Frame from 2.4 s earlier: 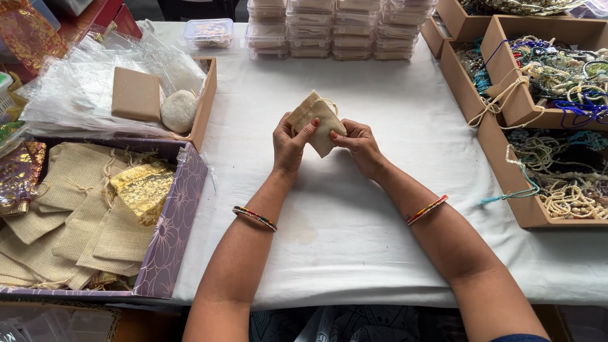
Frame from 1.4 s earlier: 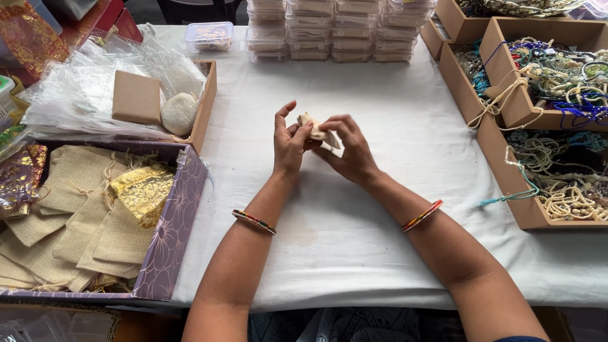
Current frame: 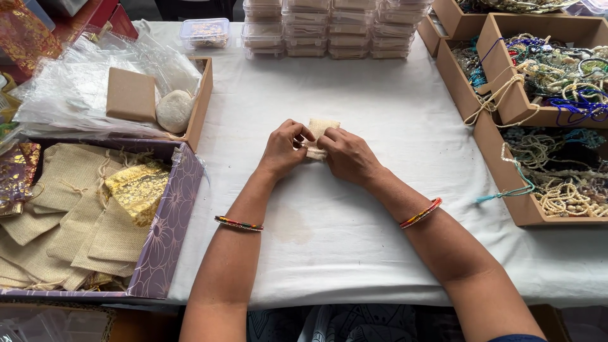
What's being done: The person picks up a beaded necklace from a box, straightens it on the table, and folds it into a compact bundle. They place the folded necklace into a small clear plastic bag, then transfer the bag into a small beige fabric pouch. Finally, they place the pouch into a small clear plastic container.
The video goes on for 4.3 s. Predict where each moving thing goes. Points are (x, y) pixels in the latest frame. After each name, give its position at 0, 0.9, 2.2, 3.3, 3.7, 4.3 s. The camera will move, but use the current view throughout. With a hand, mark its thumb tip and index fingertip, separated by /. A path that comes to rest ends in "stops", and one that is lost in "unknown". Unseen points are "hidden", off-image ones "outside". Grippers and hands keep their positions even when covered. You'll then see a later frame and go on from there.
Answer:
left hand: (307, 146)/(312, 143) (316, 151)/(325, 130) (317, 151)/(327, 116) (316, 145)/(318, 144) (321, 164)/(318, 147) (325, 136)/(313, 139)
right hand: (327, 150)/(325, 147) (329, 151)/(329, 149) (321, 147)/(322, 143) (327, 146)/(330, 145) (326, 152)/(328, 145) (329, 138)/(337, 140)

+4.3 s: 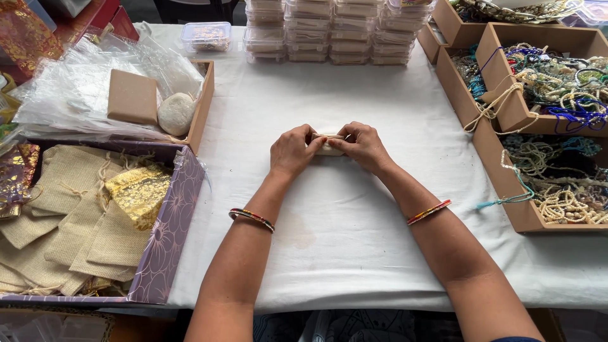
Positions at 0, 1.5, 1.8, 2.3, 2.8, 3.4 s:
left hand: (325, 139)/(313, 142) (332, 152)/(325, 133) (329, 153)/(321, 135) (328, 155)/(318, 143) (317, 153)/(316, 110) (313, 148)/(310, 130)
right hand: (329, 142)/(337, 143) (325, 153)/(324, 138) (327, 144)/(328, 138) (324, 150)/(320, 135) (319, 156)/(316, 135) (326, 153)/(324, 143)

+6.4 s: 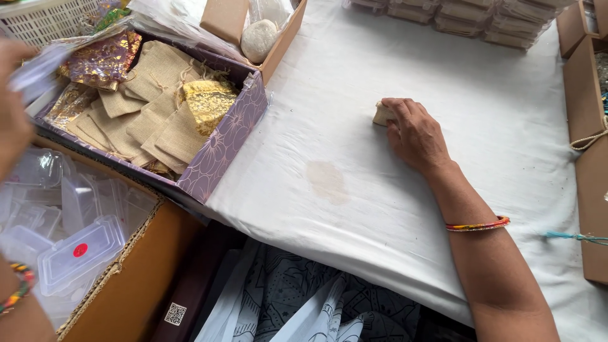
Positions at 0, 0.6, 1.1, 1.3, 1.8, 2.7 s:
small beige fabric pouch: (385, 113) (433, 93) (432, 90) (431, 79) (400, 113) (397, 116)
small clear plastic hinged container: hidden (383, 95) (364, 88) (393, 92) (394, 104) (399, 106)
right hand: (390, 123)/(386, 102) (434, 98)/(445, 76) (433, 96)/(441, 75) (429, 90)/(438, 70) (394, 110)/(401, 100) (402, 112)/(441, 76)

